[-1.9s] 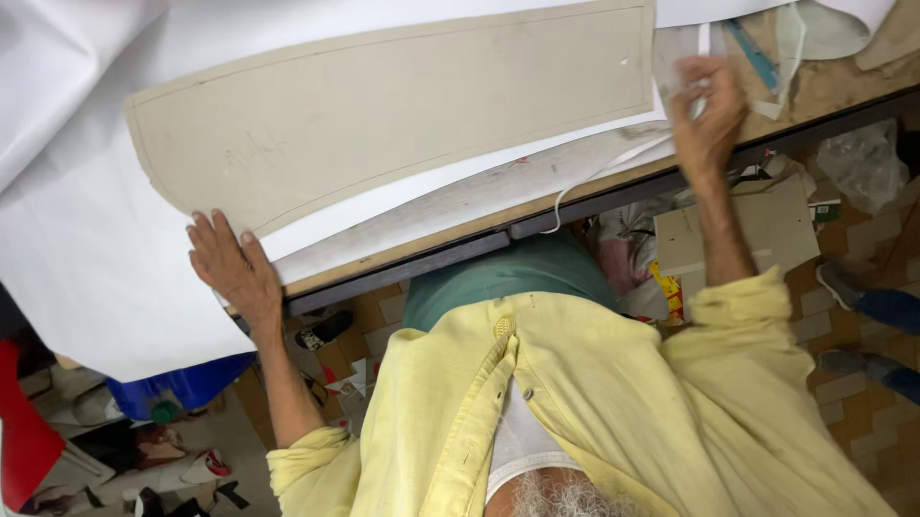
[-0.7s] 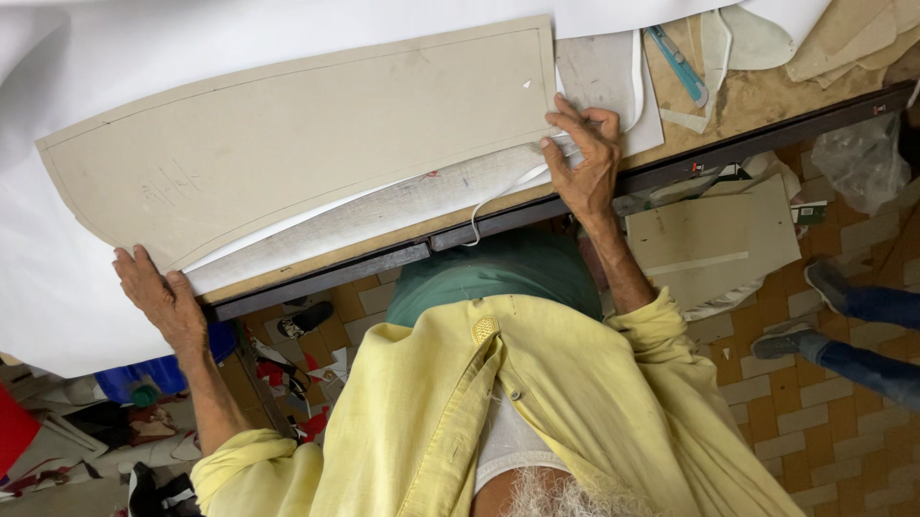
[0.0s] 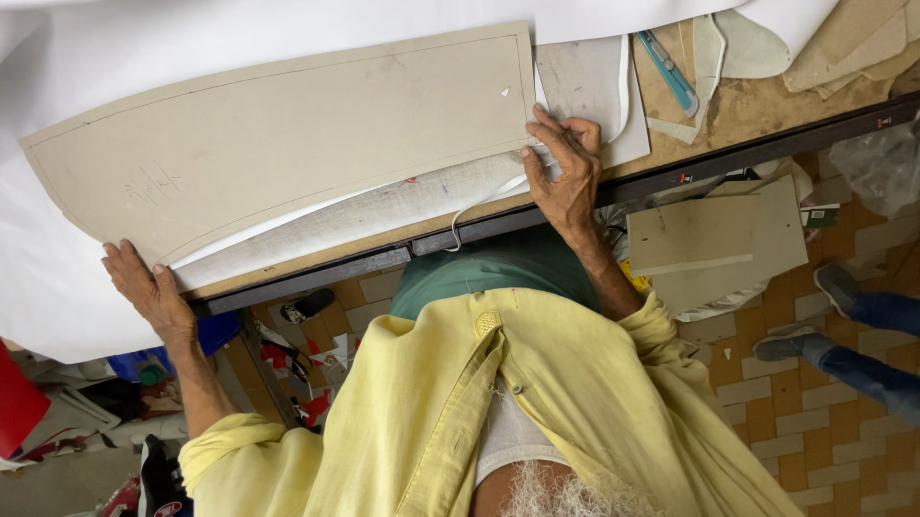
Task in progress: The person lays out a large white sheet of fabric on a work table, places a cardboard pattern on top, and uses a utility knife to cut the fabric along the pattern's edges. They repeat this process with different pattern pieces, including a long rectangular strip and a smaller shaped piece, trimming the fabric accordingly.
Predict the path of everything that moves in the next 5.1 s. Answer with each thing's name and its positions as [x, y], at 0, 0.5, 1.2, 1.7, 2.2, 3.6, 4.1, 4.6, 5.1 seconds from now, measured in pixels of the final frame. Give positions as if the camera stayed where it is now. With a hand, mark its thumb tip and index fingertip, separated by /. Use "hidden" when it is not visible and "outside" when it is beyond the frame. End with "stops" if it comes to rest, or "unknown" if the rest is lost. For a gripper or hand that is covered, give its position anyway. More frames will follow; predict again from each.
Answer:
teal utility knife: [668, 72] [661, 64] [705, 119] [546, 81] [546, 124] outside [536, 3] outside [305, 202]
left hand: [156, 264]/[121, 242] [141, 231]/[105, 209] [508, 142]/[504, 66] [507, 138]/[506, 62] [503, 136]/[507, 68] [516, 132]/[510, 56] [490, 87]/[494, 53] [144, 162]/[121, 122] [136, 144]/[154, 143]
right hand: [525, 151]/[530, 125] [669, 82]/[673, 68] [697, 108]/[696, 110] [530, 55]/[537, 36] [529, 96]/[533, 75] outside [496, 17]/outside [476, 36]/[477, 9] [177, 208]/[174, 184]

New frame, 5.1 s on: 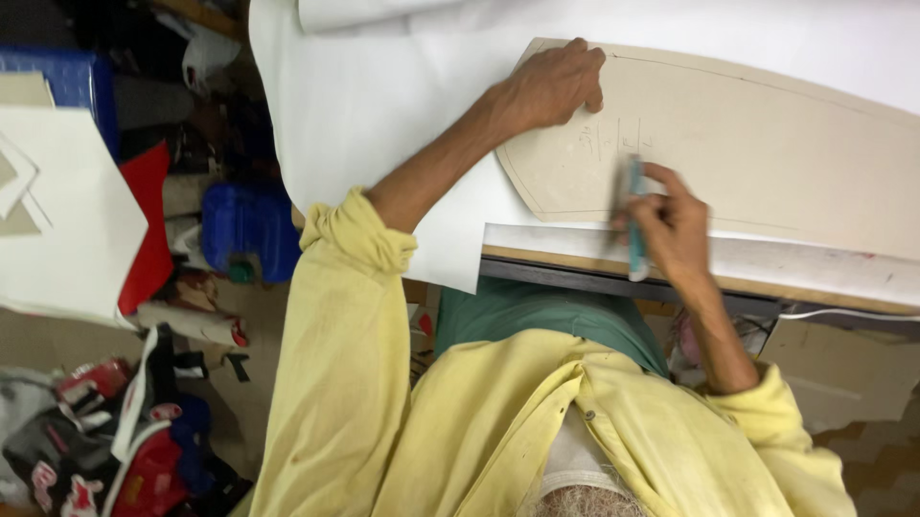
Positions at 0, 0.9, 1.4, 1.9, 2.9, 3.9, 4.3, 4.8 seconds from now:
long beige cardboard pattern: [769, 151] [769, 151] [769, 151] [769, 151] [769, 151] [769, 151] [740, 168] [719, 154]
teal utility knife: [635, 215] [593, 224] [571, 229] [604, 235] [907, 284] outside outside outside
right hand: [649, 195]/[644, 167] [628, 242]/[592, 216] [588, 242]/[544, 217] [613, 248]/[574, 222] outside/[884, 271] [623, 377]/[589, 356] outside outside

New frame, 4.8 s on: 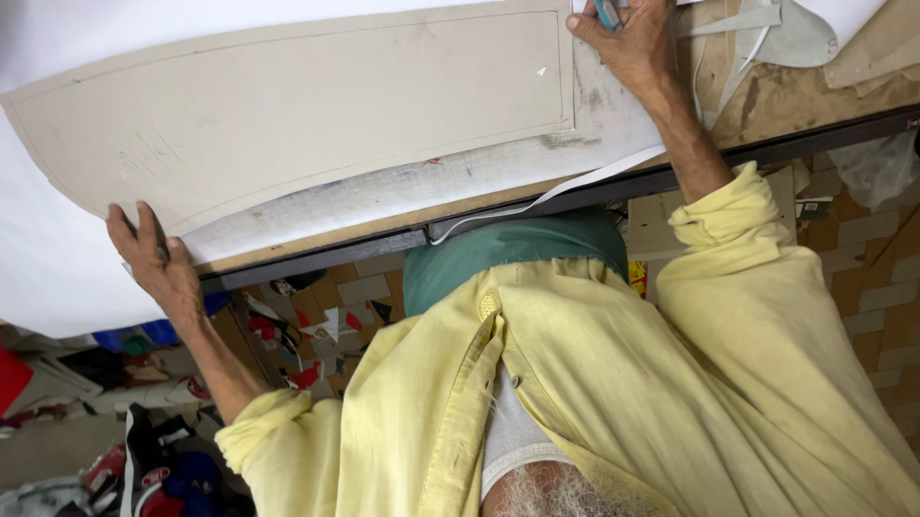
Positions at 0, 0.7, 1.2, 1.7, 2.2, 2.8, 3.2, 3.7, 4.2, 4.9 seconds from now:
long beige cardboard pattern: [295, 103] [334, 107] [325, 102] [314, 84] stops
teal utility knife: [607, 13] [625, 2] outside outside [324, 3] [450, 8] [587, 1] outside outside outside
left hand: [175, 228]/[145, 204] [189, 224]/[165, 204] [252, 162]/[252, 143] [324, 108]/[309, 82] [336, 124]/[323, 87] [312, 130]/[299, 86] [297, 127]/[293, 89] [294, 125]/[294, 88] [293, 124]/[294, 87] [315, 92]/[303, 53]
right hand: [576, 18]/[590, 19] [597, 12]/[605, 11] [611, 0]/outside outside [257, 14]/[255, 23] [385, 18]/[367, 11] [511, 11]/[496, 2] outside outside [378, 5]/outside

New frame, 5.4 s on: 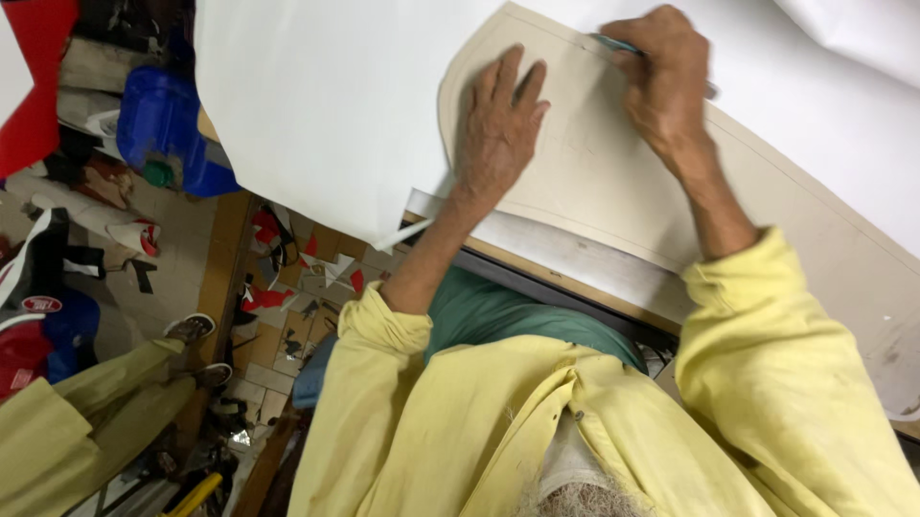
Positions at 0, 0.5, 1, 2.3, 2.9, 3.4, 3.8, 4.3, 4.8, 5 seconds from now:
teal utility knife: [632, 53] [610, 19] [667, 80] [629, 208] [443, 74] [444, 64] [413, 96] [403, 145] [425, 156] [421, 165]
left hand: [545, 109]/[538, 65] [545, 116]/[543, 67] [536, 116]/[542, 70] [547, 100]/[553, 58] [557, 57]/[555, 69] [555, 67]/[565, 84] [557, 77]/[567, 94] [551, 88]/[564, 99] unknown
right hand: [624, 34]/[606, 28] [543, 13]/[535, 9] [600, 62]/[582, 38] [642, 174]/[631, 158] [474, 59]/[493, 33] [495, 43]/[496, 23] [458, 92]/[478, 60] [439, 147]/[450, 106] [459, 147]/[454, 120] [453, 159]/[455, 120]

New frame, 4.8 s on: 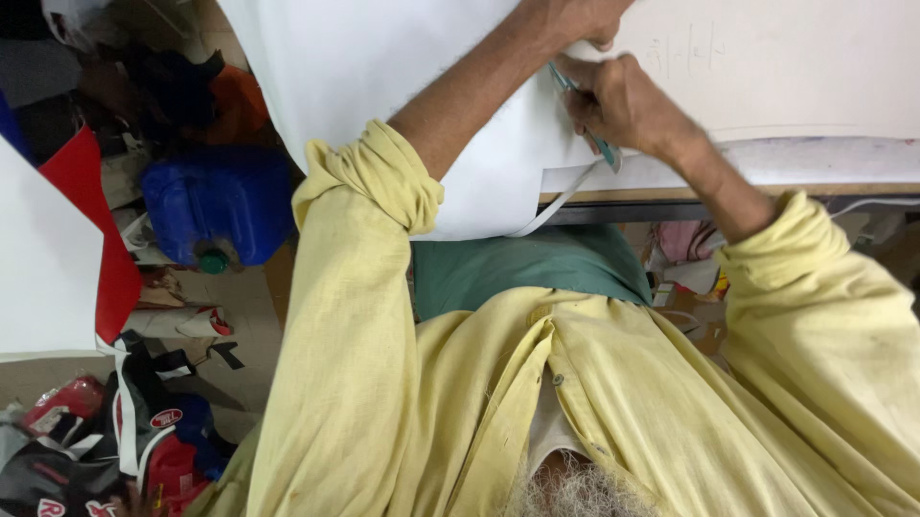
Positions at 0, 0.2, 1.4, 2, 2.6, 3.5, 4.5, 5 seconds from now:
long beige cardboard pattern: [827, 60] [827, 60] [827, 60] [827, 60] [718, 99] [838, 328] [719, 241] [719, 241]
teal utility knife: [584, 115] [583, 127] [669, 202] outside outside stops
right hand: [577, 92]/[560, 66] [574, 107]/[562, 65] [657, 208]/[654, 183] outside [877, 132]/outside [843, 413]/[840, 402] [887, 308]/[886, 310] outside

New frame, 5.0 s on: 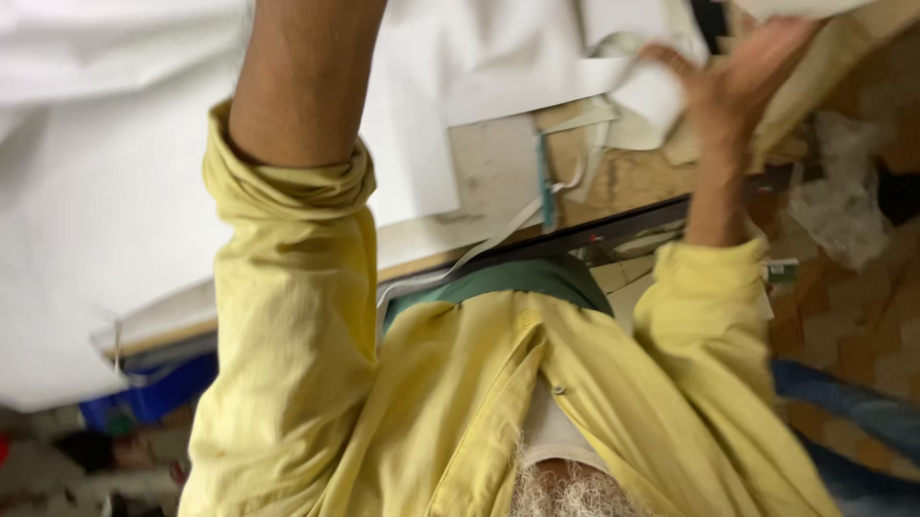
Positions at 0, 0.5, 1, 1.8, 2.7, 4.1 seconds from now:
large white fabric sheet: [144, 101] [144, 101] [144, 101] [144, 101] [202, 75] [285, 61]
grey-backed curved fabric panel: [805, 7] [308, 150] [285, 193] [273, 201] [258, 221] [147, 228]
white curved fabric panel: [180, 230] [180, 230] [180, 230] [342, 169] [242, 146] [119, 162]
right hand: [706, 46]/[742, 28] [451, 136]/[443, 104] [473, 149]/[487, 126] [434, 162]/[445, 127] [413, 86]/[423, 51] [263, 187]/[266, 165]

